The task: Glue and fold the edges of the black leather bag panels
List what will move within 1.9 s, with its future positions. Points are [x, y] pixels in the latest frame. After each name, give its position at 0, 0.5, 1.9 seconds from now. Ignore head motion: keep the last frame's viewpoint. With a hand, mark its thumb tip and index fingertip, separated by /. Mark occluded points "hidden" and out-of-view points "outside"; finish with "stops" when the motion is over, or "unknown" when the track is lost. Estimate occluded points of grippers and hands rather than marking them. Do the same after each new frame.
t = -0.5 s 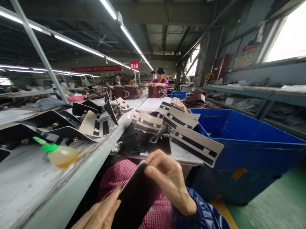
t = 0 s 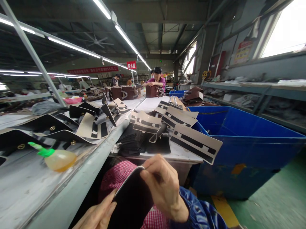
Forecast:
black leather panel with gold clasp: [131, 200] [134, 200] [116, 204]
right hand: [143, 169]/[146, 178] [141, 171]/[148, 180] [120, 180]/[126, 180]

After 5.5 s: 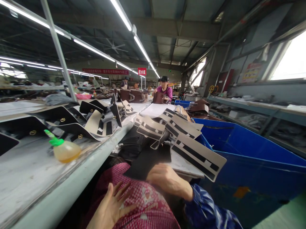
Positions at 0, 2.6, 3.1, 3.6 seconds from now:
plain black lining sheet: [146, 164] [140, 218] [132, 214] [131, 215]
beige-backed black panel with gold clasp: hidden [122, 187] [124, 180] [117, 186]
left hand: [112, 182]/[122, 182] [121, 187]/[120, 183] [110, 200]/[108, 187] [105, 207]/[110, 186]
right hand: [148, 182]/[147, 184] [137, 188]/[133, 189] [128, 195]/[121, 188] [127, 194]/[117, 192]

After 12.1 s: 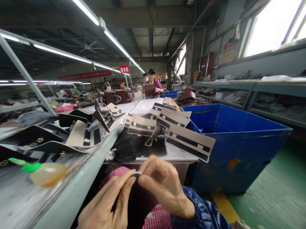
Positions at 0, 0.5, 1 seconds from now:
plain black lining sheet: [136, 202] [105, 214] hidden
beige-backed black panel with gold clasp: [136, 175] [115, 214] [115, 207]
left hand: [134, 179]/[135, 173] [99, 181]/[108, 195] [92, 200]/[95, 172]
right hand: [137, 177]/[146, 184] [131, 184]/[122, 177] [121, 182]/[128, 183]

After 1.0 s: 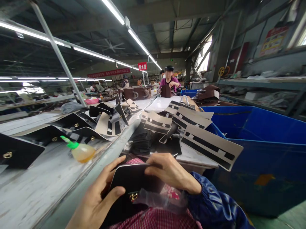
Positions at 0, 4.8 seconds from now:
right hand: [142, 171]/[147, 173] [169, 146]/[167, 144]

